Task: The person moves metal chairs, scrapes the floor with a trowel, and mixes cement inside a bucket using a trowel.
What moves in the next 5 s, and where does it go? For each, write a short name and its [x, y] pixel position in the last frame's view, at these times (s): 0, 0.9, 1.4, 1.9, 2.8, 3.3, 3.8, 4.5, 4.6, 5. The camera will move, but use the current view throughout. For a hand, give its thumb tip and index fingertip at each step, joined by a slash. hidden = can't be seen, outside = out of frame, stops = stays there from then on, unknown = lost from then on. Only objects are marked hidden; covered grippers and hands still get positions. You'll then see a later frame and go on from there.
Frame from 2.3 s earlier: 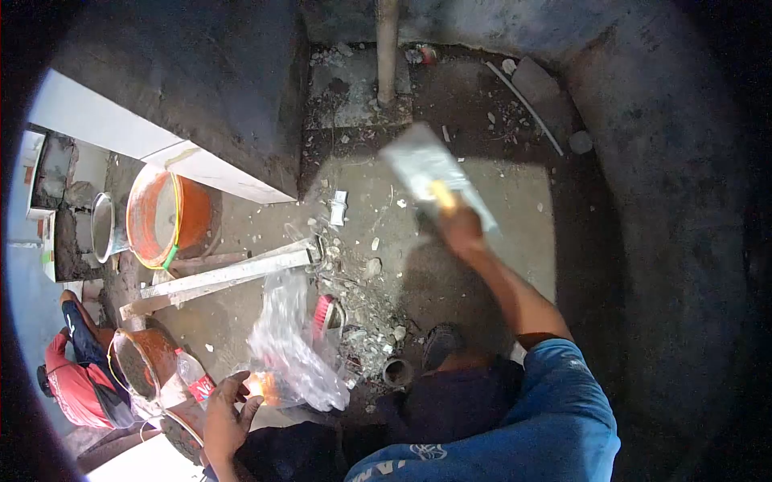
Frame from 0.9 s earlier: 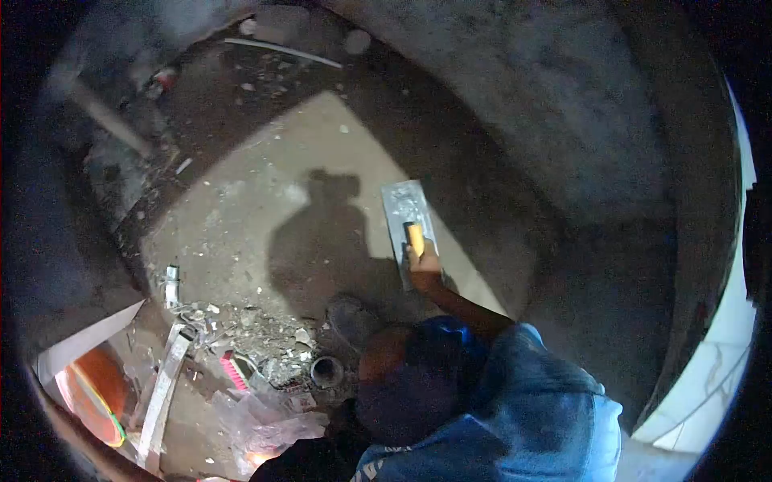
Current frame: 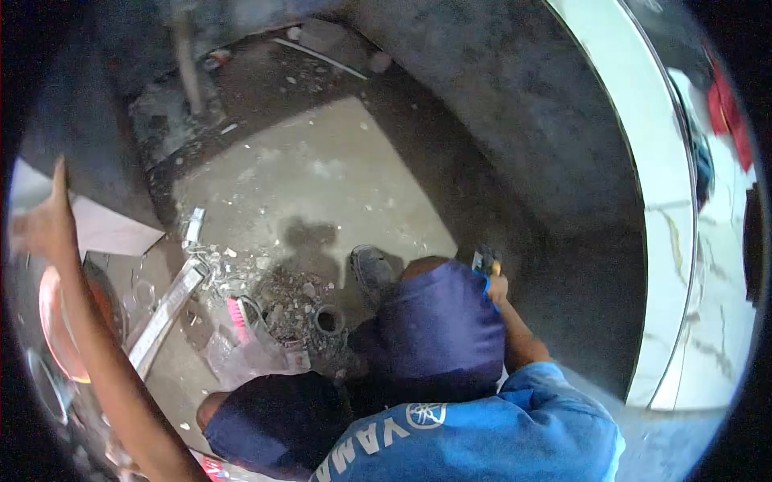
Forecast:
flat steel trowel with yellow handle: [487, 264] [404, 89] [364, 29] [333, 84] [262, 39] [285, 88] [279, 238] [317, 131] [306, 146] [297, 88]
thin white pipe: [321, 57] [321, 57] [321, 57] [257, 104] [185, 166] stops
broken white tile piece: [323, 35] [323, 35] [323, 35] [268, 66] [258, 122] [264, 126] [247, 293] [235, 283] stops
red cigarette pack: [220, 58] [220, 58] [220, 58] [220, 58] [220, 58] [225, 108] [224, 117] stops
crumpled white scrap: [293, 33] [293, 33] [293, 33] [293, 33] [293, 33] [239, 103] [244, 116] stops
round translucent plastic cup: [380, 61] [261, 195] [202, 301] [196, 380] stops

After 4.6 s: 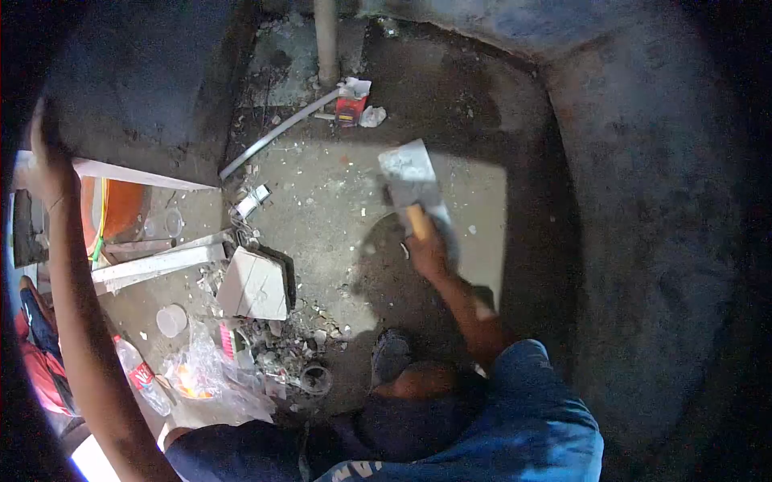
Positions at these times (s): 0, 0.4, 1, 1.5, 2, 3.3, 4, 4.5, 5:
flat steel trowel with yellow handle: [416, 202] [449, 125] [332, 117] [302, 38] [306, 38] [285, 91] [345, 115] [286, 238] [299, 303]
thin white pipe: [277, 130] [277, 130] [277, 130] [277, 130] [277, 130] [277, 130] [277, 130] [312, 278] [290, 329]
broken white tile piece: [255, 287] [255, 287] [255, 287] [255, 287] [255, 287] [255, 287] [255, 287] [255, 287] [251, 352]
red cigarette pack: [351, 105] [351, 105] [273, 151] [281, 169] [281, 169] [281, 169] [281, 169] [296, 286] hidden
crumpled white scrap: [373, 117] [373, 117] [299, 159] hidden hidden [348, 316] stops
right hand: [411, 232]/[421, 210] [435, 148]/[449, 141] [328, 160]/[329, 133] [271, 65]/[290, 51] [280, 61]/[291, 46] [290, 119]/[282, 103] [346, 155]/[339, 131] [301, 274]/[282, 260] [328, 327]/[308, 315]

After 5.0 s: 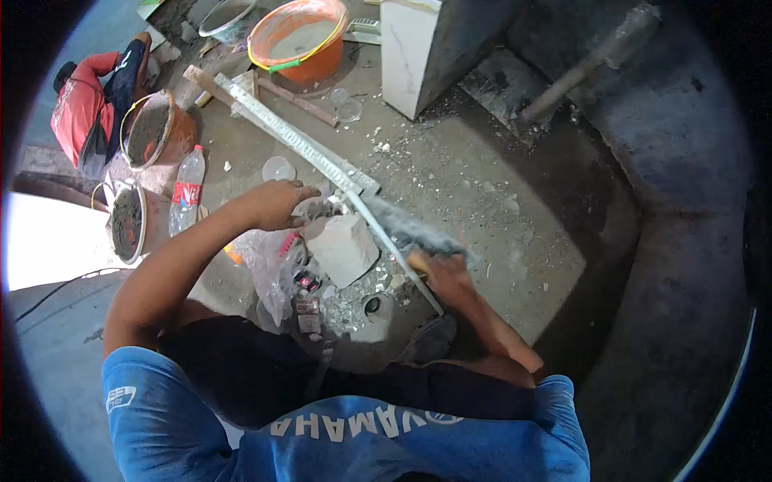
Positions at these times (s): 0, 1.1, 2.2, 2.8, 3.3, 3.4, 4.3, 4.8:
flat steel trowel with yellow handle: [416, 241] [467, 218] stops
thin white pipe: [396, 253] [416, 233] [457, 230] stops
broken white tile piece: [343, 247] [352, 294] stops
metal stake wound with string: hidden [388, 237] [39, 207] [120, 208] [174, 191] [169, 189] [260, 184] hidden
thin metal stake: hidden hidden [384, 199] [425, 224] [462, 245] [460, 252] [351, 230] hidden
left hand: [300, 223]/[318, 191] [373, 230]/[374, 225] [45, 245]/[64, 181] [123, 216]/[133, 193] [174, 206]/[191, 181] [167, 207]/[187, 177] [259, 216]/[267, 172] [292, 197]/[271, 133]
right hand: [430, 272]/[423, 252] [417, 253]/[427, 240] [384, 210]/[379, 204] [424, 230]/[427, 221] [459, 250]/[457, 242] [459, 256]/[461, 248] [333, 199]/[332, 173] unknown

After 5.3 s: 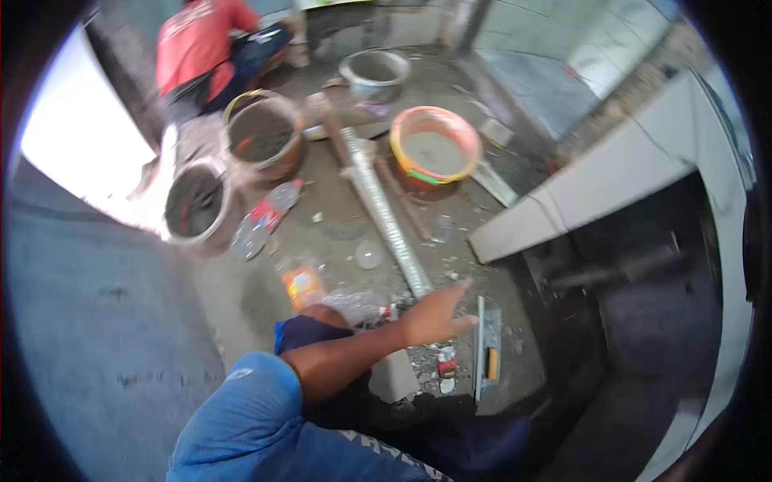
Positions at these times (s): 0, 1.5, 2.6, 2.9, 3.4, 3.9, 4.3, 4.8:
broken white tile piece: [393, 376] [393, 376] [375, 342] [368, 334] [373, 339] stops
clear plastic bag: [355, 306] [355, 306] [355, 296] [315, 234] [306, 315] [357, 299] [351, 304] [351, 304]
pink scrub brush: [365, 321] [365, 321] [365, 321] [365, 321] [356, 280] [494, 360] hidden hidden
left hand: [472, 322]/[466, 279] [318, 294]/[320, 259] [333, 290]/[332, 284] [296, 248]/[302, 243] [278, 312]/[275, 312] [339, 292]/[342, 273] [295, 274]/[295, 251] [176, 244]/[181, 251]

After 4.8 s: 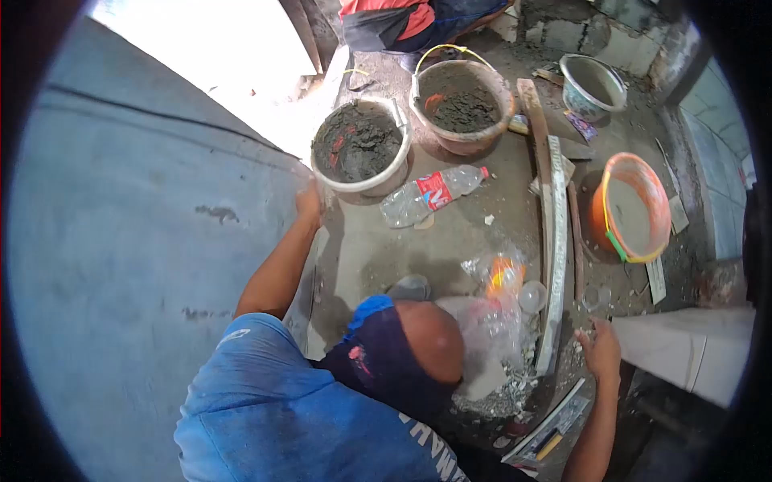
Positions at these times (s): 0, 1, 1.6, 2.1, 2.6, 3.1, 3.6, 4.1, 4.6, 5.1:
pointed trowel with wooden handle: [549, 137] [549, 137] [549, 137] [549, 137] [560, 141] [581, 119] [451, 116] [402, 170] [353, 194] [377, 200]
white bucket of cement: [359, 145] [364, 151] [361, 146] [362, 143] [362, 138] [357, 138] [349, 140] [349, 147] [351, 149] [343, 152]
long wooden plank: [543, 193] [543, 193] [542, 176] [535, 214] [526, 200] stops
left hand: [317, 180]/[320, 188] [316, 170]/[325, 172] [314, 162]/[319, 173] [318, 158]/[321, 170] [314, 144]/[320, 145] [319, 129]/[328, 129] [319, 136]/[319, 128] [328, 152]/[321, 135] [324, 157]/[320, 144] [312, 159]/[311, 149]
right hand: [583, 334]/[596, 321] [582, 130]/[589, 128] [527, 111]/[543, 105] [531, 157]/[539, 151] [535, 132]/[536, 130] [571, 117]/[575, 114] [464, 122]/[469, 112] [416, 174]/[417, 169] [353, 193]/[356, 199] [372, 207]/[376, 218]

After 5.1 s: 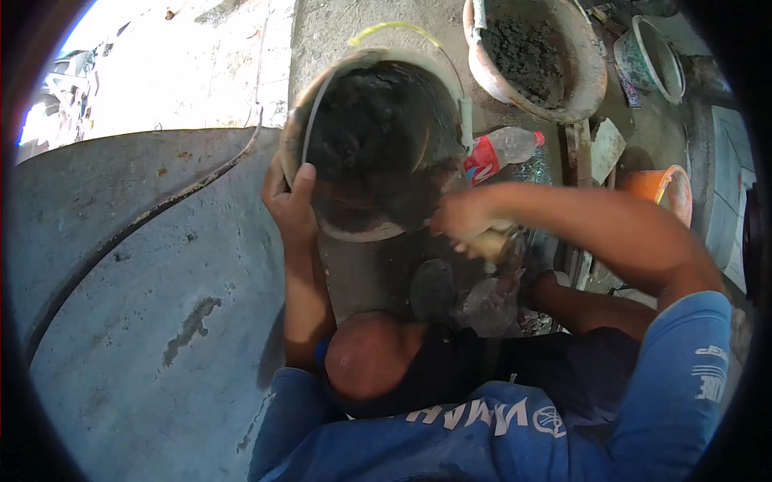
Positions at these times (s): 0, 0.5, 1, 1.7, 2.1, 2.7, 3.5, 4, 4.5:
pointed trowel with wooden handle: [428, 211] [334, 200] [412, 162] [383, 187] [456, 5] [419, 102] [409, 69] [405, 67] [392, 101]
white bucket of cement: [375, 145] [358, 134] [352, 130] [365, 122] [371, 117] [373, 121] [377, 119] [374, 123] [369, 122]
left hand: [315, 167]/[299, 132] [281, 196]/[285, 167] [277, 145]/[271, 120] [291, 123]/[286, 106] [304, 104]/[295, 83] [317, 92]/[319, 68] [324, 94]/[321, 68] [328, 91]/[330, 70] [314, 99]/[314, 76]
right hand: [429, 234]/[431, 242] [324, 187]/[319, 205] [435, 192]/[441, 182] [431, 211]/[425, 188] [463, 71]/[472, 76] [478, 146]/[482, 147] [438, 124]/[441, 117] [450, 118]/[451, 116] [439, 139]/[438, 130]

